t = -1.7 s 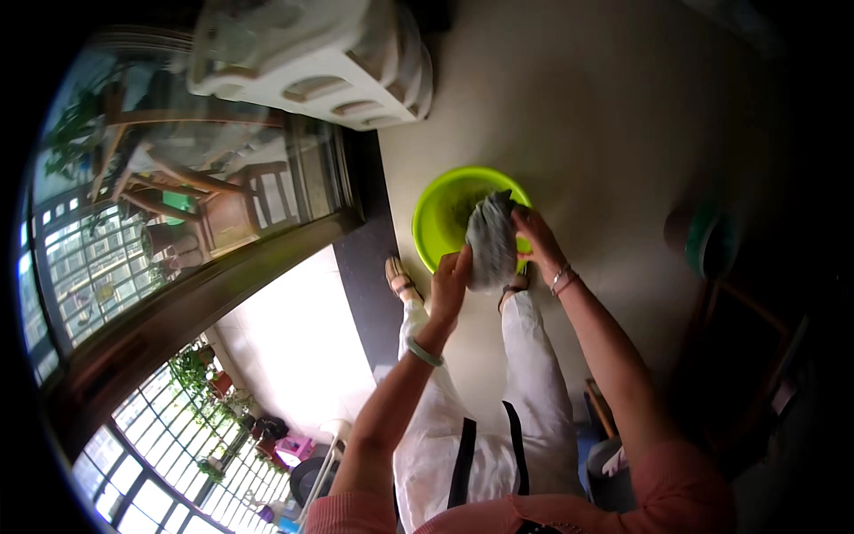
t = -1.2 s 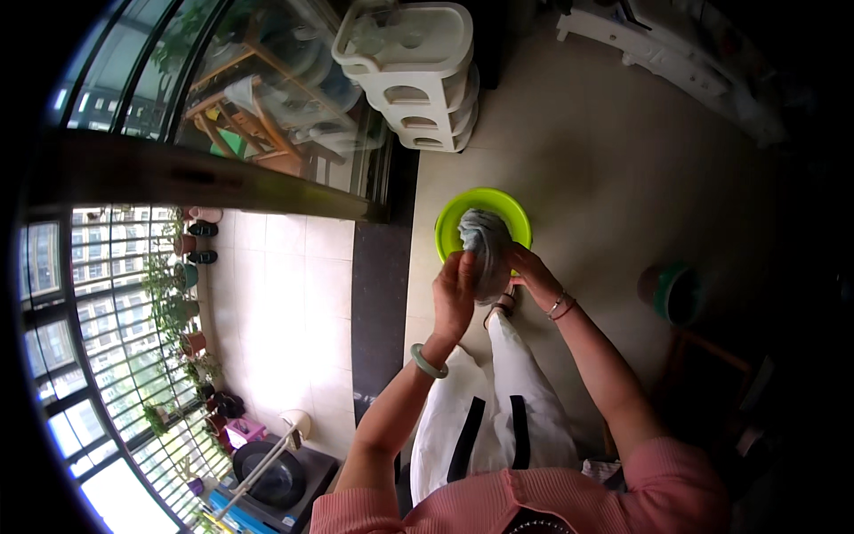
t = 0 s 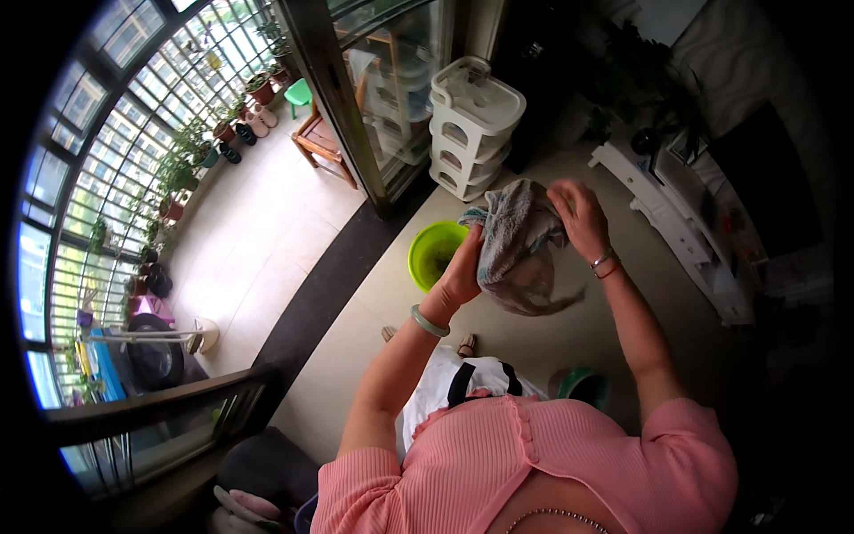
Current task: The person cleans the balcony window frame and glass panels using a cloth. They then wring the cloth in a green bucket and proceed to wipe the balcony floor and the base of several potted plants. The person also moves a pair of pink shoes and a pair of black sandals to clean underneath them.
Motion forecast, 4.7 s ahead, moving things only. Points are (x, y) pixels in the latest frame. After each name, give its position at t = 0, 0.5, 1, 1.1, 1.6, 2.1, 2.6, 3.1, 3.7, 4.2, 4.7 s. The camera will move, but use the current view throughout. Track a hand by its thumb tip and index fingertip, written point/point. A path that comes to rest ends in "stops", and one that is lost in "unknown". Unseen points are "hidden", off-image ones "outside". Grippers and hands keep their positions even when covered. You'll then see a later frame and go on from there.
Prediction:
grey and teal cleaning cloth: (518, 248) (411, 238) (314, 253) (289, 249) (230, 240) (245, 208) (207, 160) (191, 162) (222, 121) (230, 86) (237, 67)
left hand: (475, 222)/(513, 224) (396, 224)/(423, 218) (278, 224)/(313, 218) (264, 231)/(292, 226) (207, 257)/(204, 265) (192, 192)/(201, 204) (215, 196)/(228, 187) (186, 170)/(202, 162) (226, 123)/(236, 120) (217, 91)/(231, 88) (231, 65)/(238, 69)
right hand: (547, 197)/(554, 184) (455, 221)/(440, 228) (322, 212)/(320, 220) (299, 218)/(303, 223) (243, 182)/(255, 168) (243, 207)/(228, 193) (182, 168)/(170, 153) (181, 144)/(184, 149) (210, 113)/(216, 106) (230, 78)/(238, 72) (241, 59)/(246, 57)

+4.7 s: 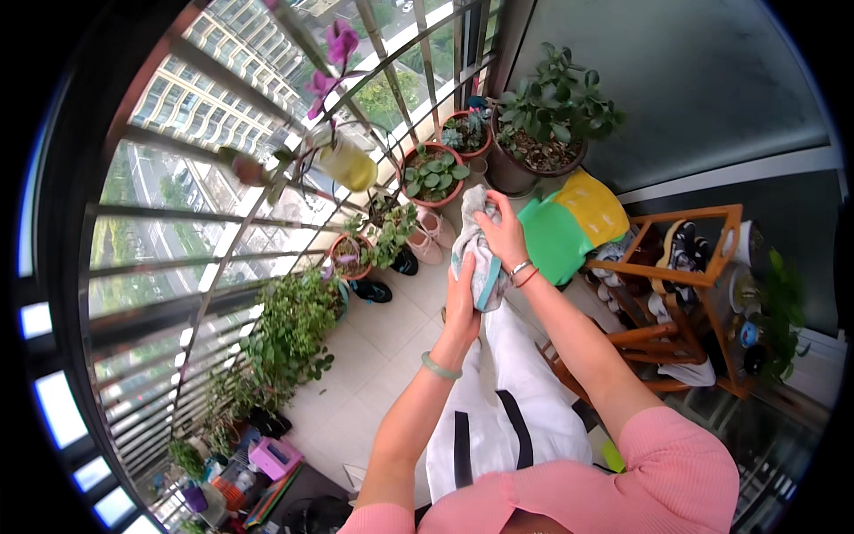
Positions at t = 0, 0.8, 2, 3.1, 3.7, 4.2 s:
grey and teal cleaning cloth: (476, 251) (463, 94) (446, 121) (423, 166) (402, 172) (415, 182)
left hand: (467, 256)/(471, 247) (452, 99)/(460, 99) (443, 136)/(454, 135) (426, 176)/(440, 168) (401, 184)/(415, 177) (415, 192)/(426, 183)
right hand: (479, 213)/(485, 196) (473, 78)/(476, 70) (447, 101)/(441, 93) (421, 142)/(415, 136) (395, 151)/(388, 139) (406, 149)/(399, 147)

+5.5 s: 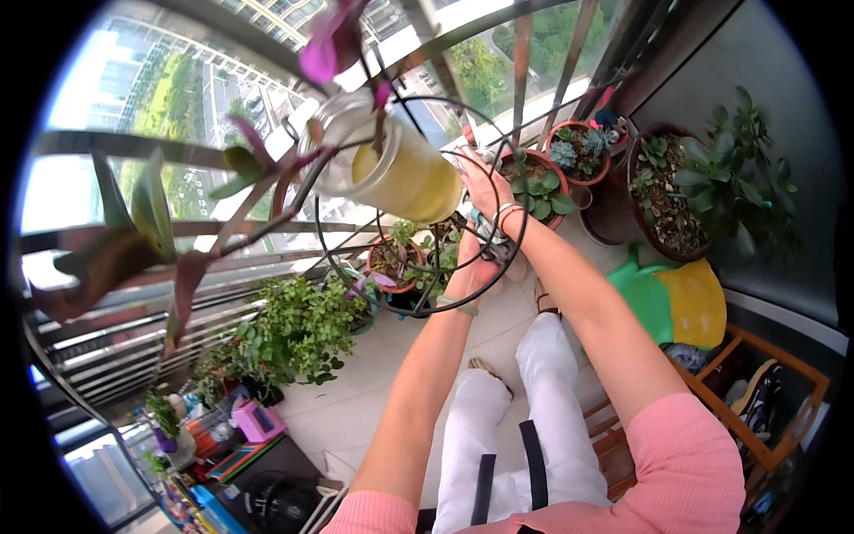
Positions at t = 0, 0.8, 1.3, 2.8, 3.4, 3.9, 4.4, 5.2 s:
grey and teal cleaning cloth: (478, 220) (433, 221) (435, 241) (359, 272) (380, 275) (353, 287) (332, 299) (302, 394)
left hand: (479, 211)/(501, 205) (439, 235)/(455, 224) (439, 258)/(452, 244) (365, 281)/(372, 258) (364, 285)/(375, 260) (352, 290)/(358, 268) (332, 304)/(340, 283) (294, 396)/(297, 377)
right hand: (469, 173)/(464, 150) (420, 190)/(411, 172) (414, 206)/(405, 196) (321, 249)/(319, 241) (359, 248)/(362, 243) (314, 271)/(315, 264) (295, 281)/(299, 271) (269, 379)/(272, 357)

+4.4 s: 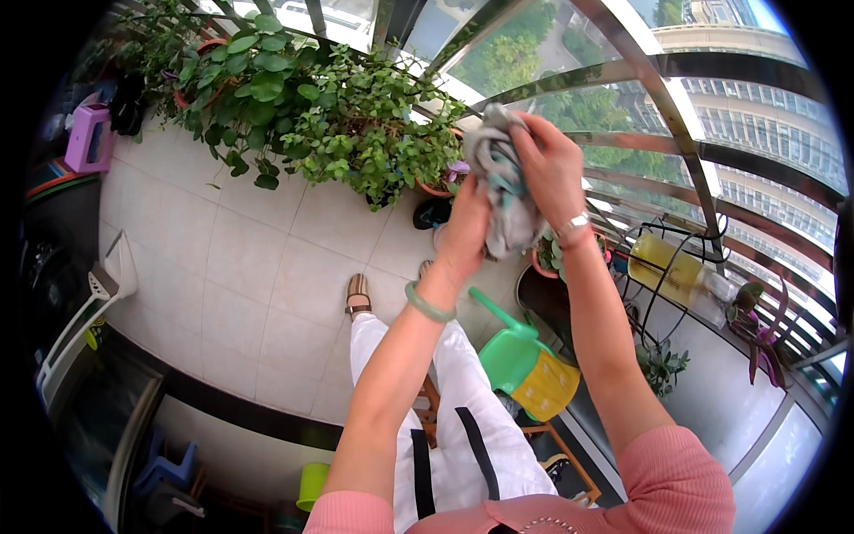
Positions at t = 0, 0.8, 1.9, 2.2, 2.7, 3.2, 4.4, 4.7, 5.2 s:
grey and teal cleaning cloth: (503, 183) (365, 240) (308, 83) (221, 80) (205, 65) (213, 56) hidden hidden hidden
left hand: (494, 184)/(502, 170) (327, 221)/(360, 199) (262, 67)/(286, 62) (165, 80)/(206, 69) (184, 60)/(196, 51) (187, 50)/(198, 44) unknown
right hand: (520, 132)/(517, 123) (321, 159)/(330, 122) (319, 46)/(324, 45) (258, 24)/(262, 28) (220, 27)/(223, 11) (229, 21)/(233, 4) unknown

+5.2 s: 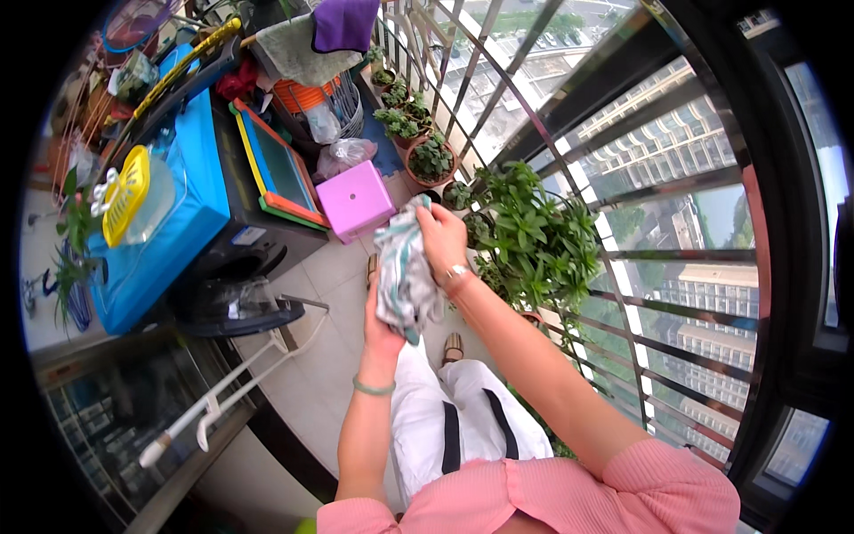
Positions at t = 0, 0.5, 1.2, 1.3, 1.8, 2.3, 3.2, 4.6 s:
grey and teal cleaning cloth: (407, 270) (428, 143) (419, 146) (425, 156) (440, 161) (441, 164) (457, 184) (447, 179)
left hand: (376, 273)/(398, 257) (419, 135)/(425, 133) (416, 134)/(423, 134) (421, 150)/(428, 149) (433, 157)/(439, 162) (434, 162)/(440, 165) (448, 171)/(451, 176) (446, 167)/(451, 177)
right hand: (420, 210)/(418, 212) (447, 107)/(449, 113) (436, 118)/(446, 104) (441, 130)/(448, 114) (459, 142)/(470, 133) (459, 144)/(471, 135) (487, 171)/(491, 172) (476, 165)/(491, 161)

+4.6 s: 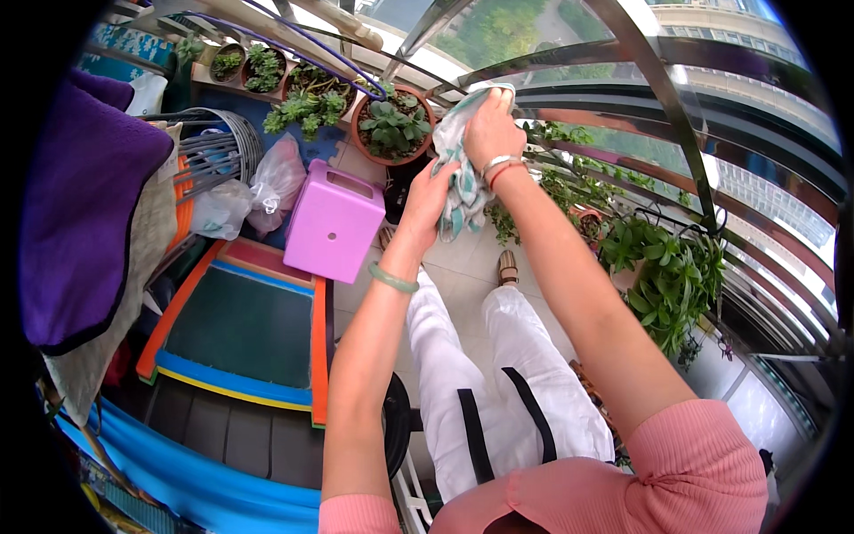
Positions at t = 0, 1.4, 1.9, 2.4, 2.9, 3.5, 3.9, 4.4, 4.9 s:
grey and teal cleaning cloth: (460, 167) (438, 163) (430, 164) (466, 194) (479, 156) (460, 156) (472, 165) (460, 149) (417, 209)
left hand: (457, 163)/(461, 158) (422, 159)/(436, 153) (410, 140)/(430, 139) (450, 179)/(460, 178) (476, 144)/(473, 135) (447, 152)/(445, 147) (465, 160)/(464, 158) (451, 141)/(453, 141) (387, 182)/(403, 176)
right hand: (483, 115)/(499, 96) (435, 96)/(427, 82) (429, 91)/(435, 87) (480, 141)/(491, 142) (500, 116)/(509, 109) (483, 122)/(498, 95) (489, 136)/(503, 98) (479, 120)/(506, 93) (416, 155)/(406, 153)

